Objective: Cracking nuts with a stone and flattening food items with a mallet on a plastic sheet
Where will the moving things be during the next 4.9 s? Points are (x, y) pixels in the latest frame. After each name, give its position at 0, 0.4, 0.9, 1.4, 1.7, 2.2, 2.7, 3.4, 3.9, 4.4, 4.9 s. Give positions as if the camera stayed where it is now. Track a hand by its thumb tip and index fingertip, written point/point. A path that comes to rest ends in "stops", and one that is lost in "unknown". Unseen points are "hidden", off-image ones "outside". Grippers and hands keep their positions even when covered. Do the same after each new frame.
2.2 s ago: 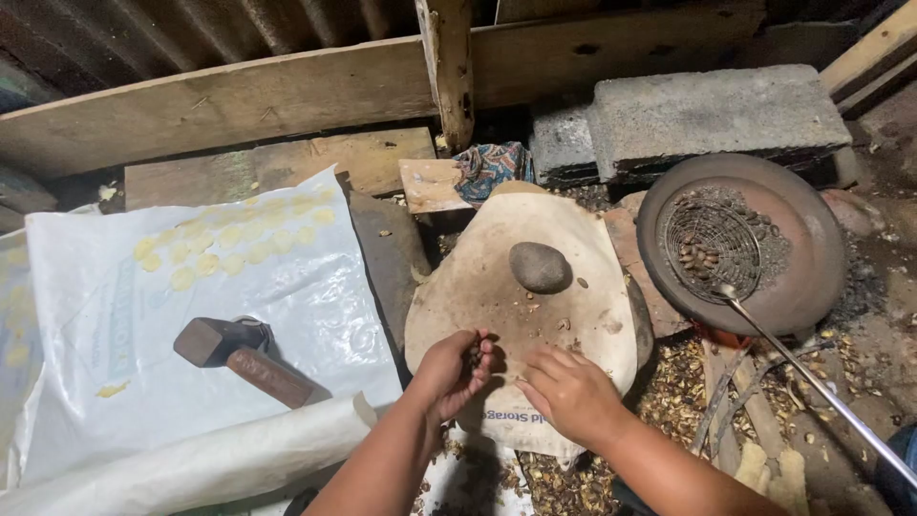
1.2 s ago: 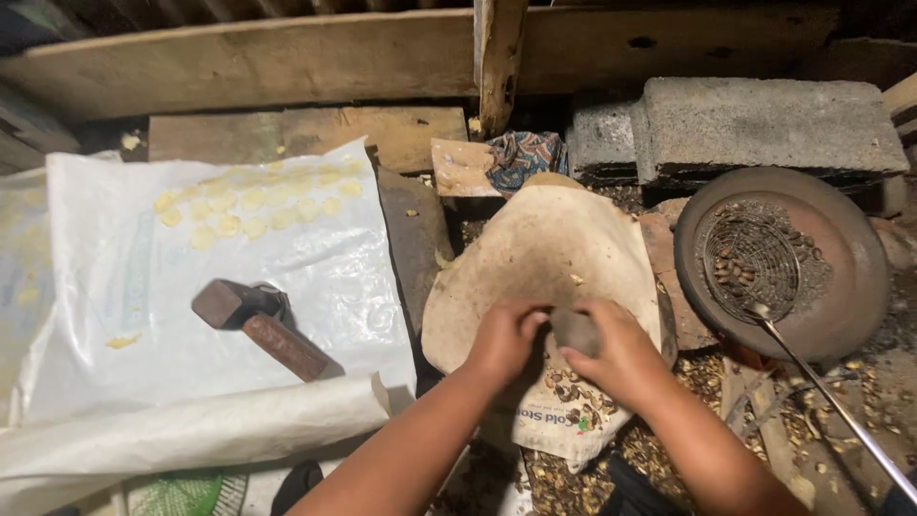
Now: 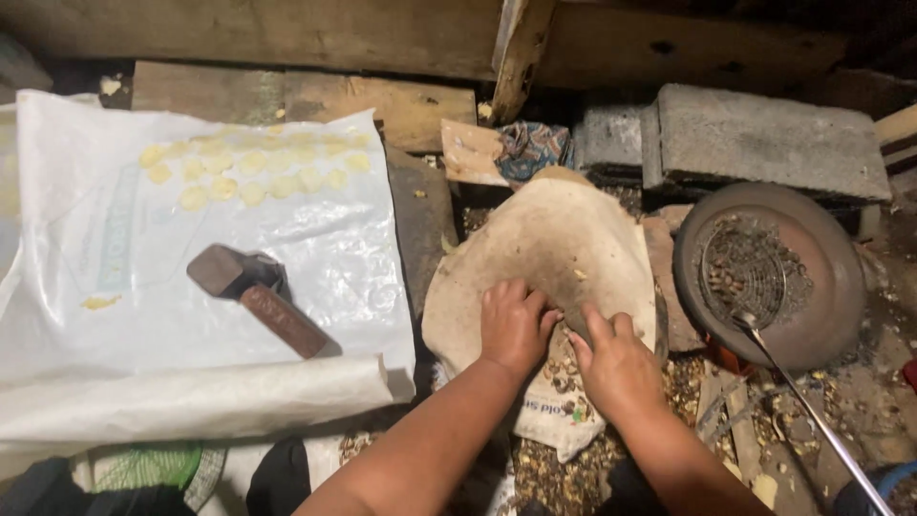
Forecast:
round grey stone: (582, 325) (571, 315) (577, 307) (580, 304) (576, 315) (571, 295) (588, 282) (575, 309) (588, 286) (576, 280) (570, 298)
left hand: (558, 317)/(543, 310) (540, 322)/(537, 297) (547, 315)/(538, 307) (534, 317)/(528, 307) (541, 314)/(535, 304) (552, 341)/(531, 312) (540, 350)/(535, 337) (539, 326)/(534, 314) (548, 297)/(542, 286) (526, 300)/(523, 289) (539, 301)/(527, 294)
right hand: (573, 340)/(583, 309) (564, 335)/(568, 299) (566, 329)/(572, 295) (572, 320)/(579, 287) (569, 328)/(569, 296) (562, 309)/(570, 275) (576, 293)/(588, 259) (567, 323)/(573, 288) (583, 302)/(591, 269) (570, 287)/(579, 259) (569, 311)/(570, 277)

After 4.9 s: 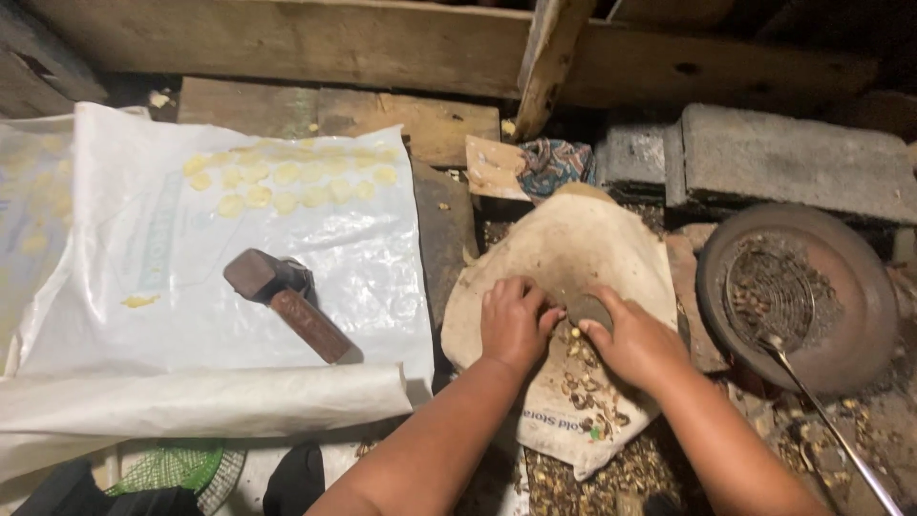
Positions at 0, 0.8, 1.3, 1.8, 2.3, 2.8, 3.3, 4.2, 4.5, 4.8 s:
round grey stone: (590, 314) (577, 315) (578, 305) (574, 312) (576, 308) (554, 312) (565, 301) (557, 304) (557, 299) (552, 284)
left hand: (559, 316)/(547, 308) (547, 316)/(540, 311) (532, 324)/(537, 311) (545, 317)/(529, 309) (529, 329)/(536, 310) (531, 329)/(521, 296) (518, 322)/(531, 302) (513, 321)/(520, 302) (528, 310)/(519, 265) (526, 317)/(518, 289)
right hand: (589, 326)/(591, 293) (575, 336)/(572, 306) (572, 318)/(585, 286) (567, 336)/(566, 303) (573, 324)/(583, 294) (548, 332)/(547, 297) (561, 311)/(570, 286) (548, 322)/(554, 292) (551, 317)/(556, 285) (545, 304)/(553, 266)

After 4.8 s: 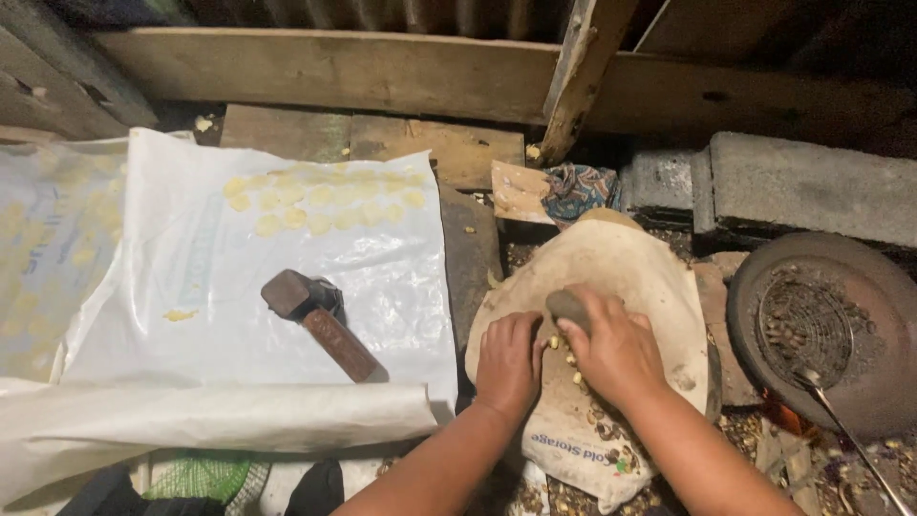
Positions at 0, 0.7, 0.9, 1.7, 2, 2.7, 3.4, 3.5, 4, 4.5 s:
round grey stone: (572, 308) (602, 284) stops
handful of nuts: hidden (594, 372) (594, 372) (594, 372) (594, 372) (594, 372) (594, 372) (594, 372) (605, 368) (637, 371)
left hand: (545, 341)/(537, 312) (545, 341)/(549, 314) (539, 342)/(543, 313) (566, 364)/(570, 366) (559, 360)/(551, 361) (547, 364)/(553, 363) (557, 365)/(562, 365) (540, 348)/(549, 350) (552, 346)/(546, 337) (552, 325)/(543, 326)
right hand: (564, 328)/(573, 290) (598, 315)/(585, 278) (563, 334)/(562, 330) (619, 365)/(620, 352) (619, 382)/(620, 387) (641, 368)/(629, 364) (622, 392)/(623, 385) (618, 377)/(615, 368) (592, 373)/(595, 373) (642, 361)/(618, 351)

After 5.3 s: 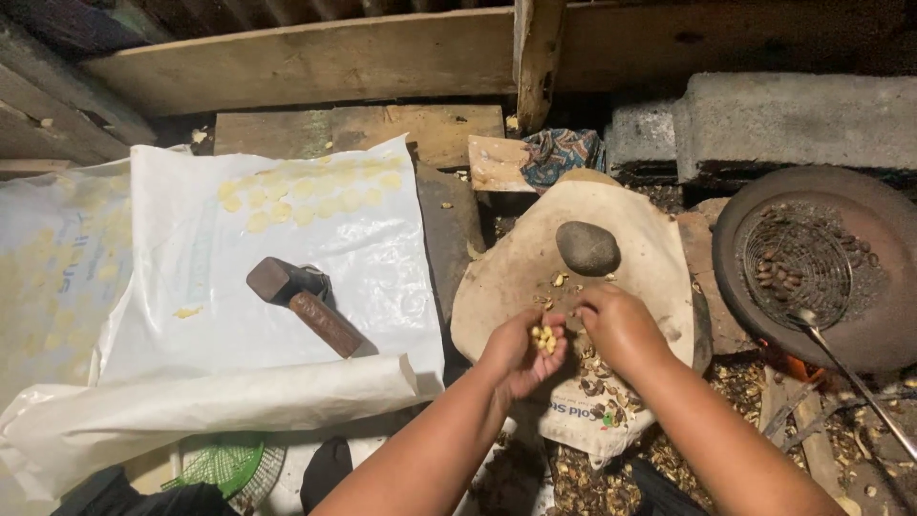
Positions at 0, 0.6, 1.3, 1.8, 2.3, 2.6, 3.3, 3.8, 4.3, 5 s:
square-headed mallet with wooden handle: (301, 300) (301, 300) (301, 300) (301, 300) (301, 300) (301, 300) (403, 230) (366, 189) (366, 171) (334, 174)
handful of nuts: (545, 340) (562, 361) (558, 370) (569, 375) (538, 324) (199, 208) hidden hidden hidden hidden
grey firewood stick: (785, 410) (785, 410) (783, 407) (778, 399) (728, 395) hidden hidden hidden hidden hidden
left hand: (537, 310)/(560, 315) (558, 336)/(580, 338) (561, 337)/(567, 352) (570, 348)/(595, 361) (558, 289)/(580, 309) (212, 164)/(260, 170) (336, 219)/(340, 220) (316, 214)/(312, 208) (312, 215)/(313, 215) (280, 231)/(278, 220)
right hand: (582, 313)/(575, 305) (651, 353)/(640, 344) (752, 418)/(787, 444) (749, 400)/(767, 422) (711, 415)/(735, 428) (450, 311)/(457, 298) (393, 246)/(419, 249) (357, 204)/(382, 205) (358, 185)/(379, 188) (326, 192)/(355, 195)

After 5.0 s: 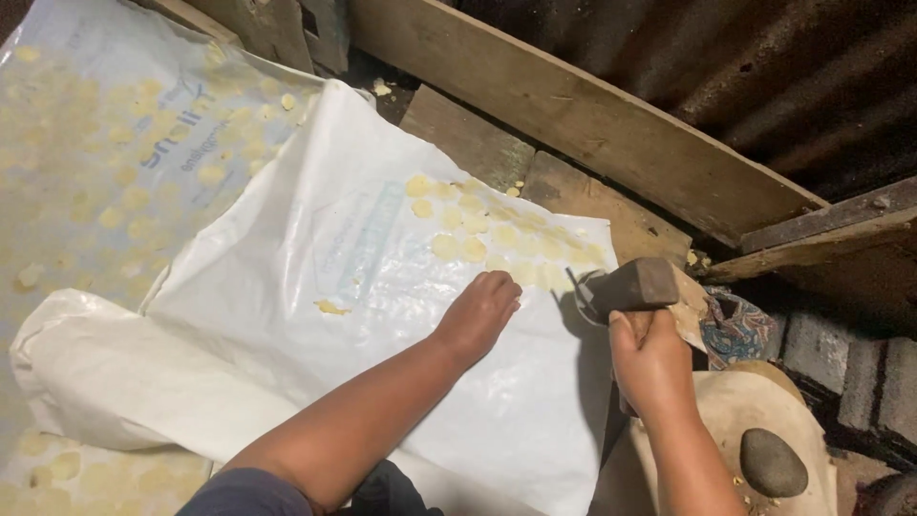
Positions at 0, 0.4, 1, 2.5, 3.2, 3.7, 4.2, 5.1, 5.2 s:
square-headed mallet with wooden handle: (630, 302) (647, 294) (596, 325) (765, 299) (600, 294) (681, 276) (581, 274) (513, 308) (516, 299)
left hand: (514, 307)/(519, 296) (557, 308)/(550, 309) (509, 311)/(512, 299) (539, 306)/(543, 291) (462, 311)/(474, 297) (506, 301)/(510, 264) (467, 307)/(473, 300) (445, 283)/(441, 284) (456, 314)/(444, 286)
right hand: (619, 321)/(636, 333) (634, 315)/(646, 312) (584, 345)/(602, 347) (699, 307)/(722, 288) (581, 317)/(601, 298) (622, 300)/(636, 284) (557, 297)/(593, 295) (502, 337)/(531, 323) (503, 329)/(533, 312)

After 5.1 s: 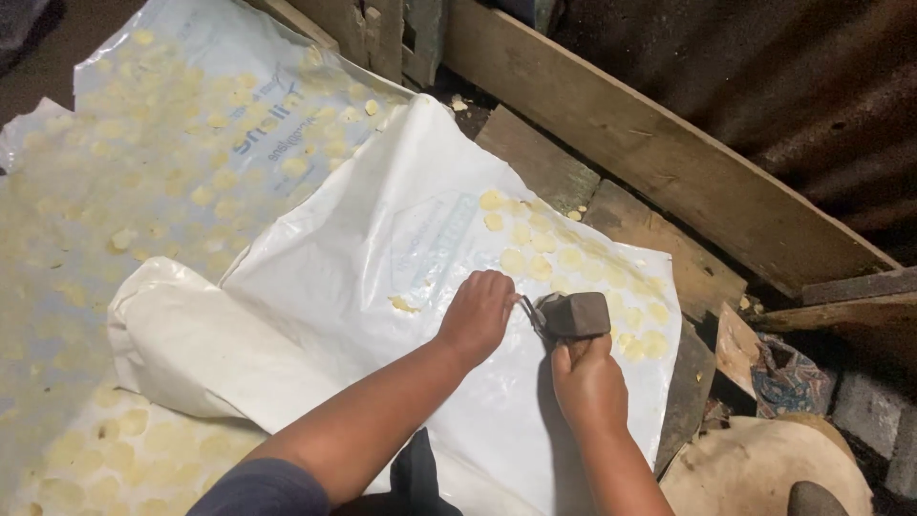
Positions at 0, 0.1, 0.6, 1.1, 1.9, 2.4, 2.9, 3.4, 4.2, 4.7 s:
square-headed mallet with wooden handle: (575, 327) (580, 319) (576, 308) (620, 278) (597, 263) (557, 295) (556, 284) (596, 435) (629, 462) (629, 462)
left hand: (516, 295)/(510, 295) (524, 327)/(515, 298) (500, 302)/(509, 296) (509, 290)/(510, 282) (519, 290)/(521, 272) (496, 304)/(481, 271) (500, 301)/(488, 263) (505, 308)/(495, 262) (731, 464)/(800, 414) outside
right hand: (564, 354)/(592, 344) (567, 346)/(597, 334) (567, 335)/(592, 332) (590, 308)/(605, 307) (572, 286)/(599, 296) (549, 321)/(575, 321) (551, 309)/(573, 310) (583, 462)/(614, 444) outside outside

